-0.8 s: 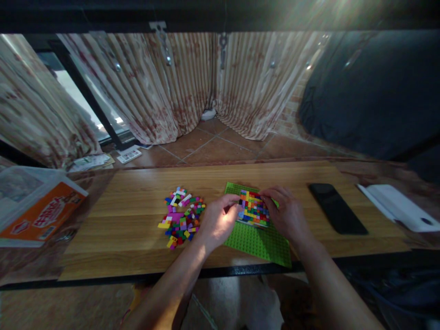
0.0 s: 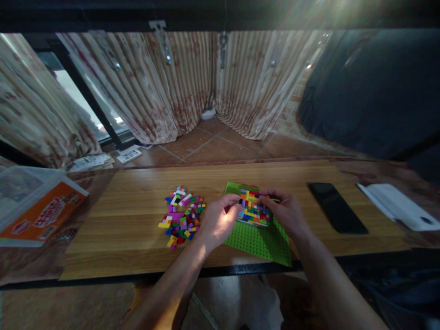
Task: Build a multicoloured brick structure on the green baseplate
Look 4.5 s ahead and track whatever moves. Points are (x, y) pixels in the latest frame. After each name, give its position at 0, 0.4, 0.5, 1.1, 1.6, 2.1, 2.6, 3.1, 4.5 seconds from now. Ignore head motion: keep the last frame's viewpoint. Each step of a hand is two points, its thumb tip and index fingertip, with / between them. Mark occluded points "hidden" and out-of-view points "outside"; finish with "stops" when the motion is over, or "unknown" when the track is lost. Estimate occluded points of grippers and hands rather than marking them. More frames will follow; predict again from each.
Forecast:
small blue-purple brick: hidden hidden hidden hidden hidden (270, 189) (257, 195) (249, 201) hidden
right hand: (259, 196)/(258, 196) (258, 193)/(259, 194) (258, 193)/(259, 195) (259, 193)/(258, 199) (257, 197)/(258, 195) (274, 186)/(272, 186) (259, 197)/(258, 187) (253, 204)/(251, 198) (263, 196)/(259, 196)

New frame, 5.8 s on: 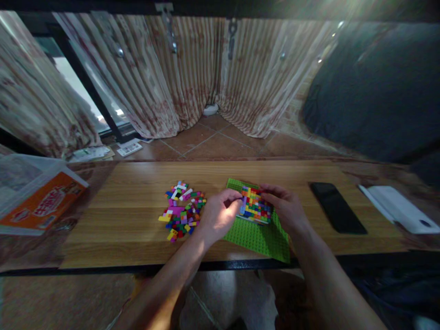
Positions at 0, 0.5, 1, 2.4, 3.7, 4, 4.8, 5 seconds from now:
right hand: (261, 194)/(260, 188) (260, 195)/(260, 188) (259, 195)/(259, 189) (246, 201)/(243, 199) (259, 194)/(258, 195) (258, 193)/(257, 193) (258, 194)/(259, 191) (259, 193)/(259, 190)

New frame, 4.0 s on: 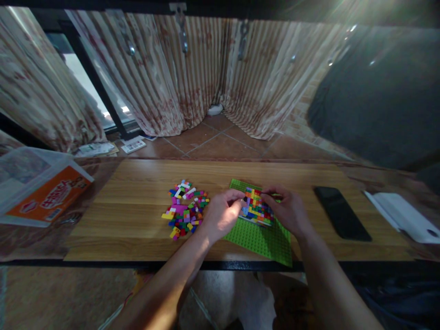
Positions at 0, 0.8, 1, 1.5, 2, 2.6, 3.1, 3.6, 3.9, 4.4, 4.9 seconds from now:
left hand: (244, 202)/(247, 198) (244, 203)/(247, 199) (244, 203)/(247, 198) (244, 203)/(247, 199) (245, 204)/(247, 200) (245, 204)/(248, 200) (241, 202)/(245, 198) (243, 205)/(246, 205) (243, 205)/(246, 205) (245, 206)/(246, 206) (250, 210)/(245, 208)

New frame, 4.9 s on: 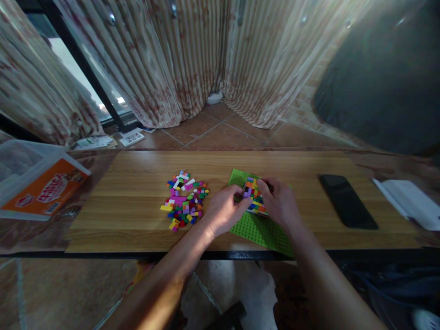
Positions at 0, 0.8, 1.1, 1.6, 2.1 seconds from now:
left hand: (251, 200)/(246, 198) (252, 200)/(247, 198) (253, 201)/(247, 198) (254, 202)/(248, 198) (242, 188)/(242, 194)
right hand: (259, 181)/(256, 185) (260, 183)/(256, 187) (260, 183)/(256, 187) (260, 182)/(255, 187) (250, 193)/(253, 180)

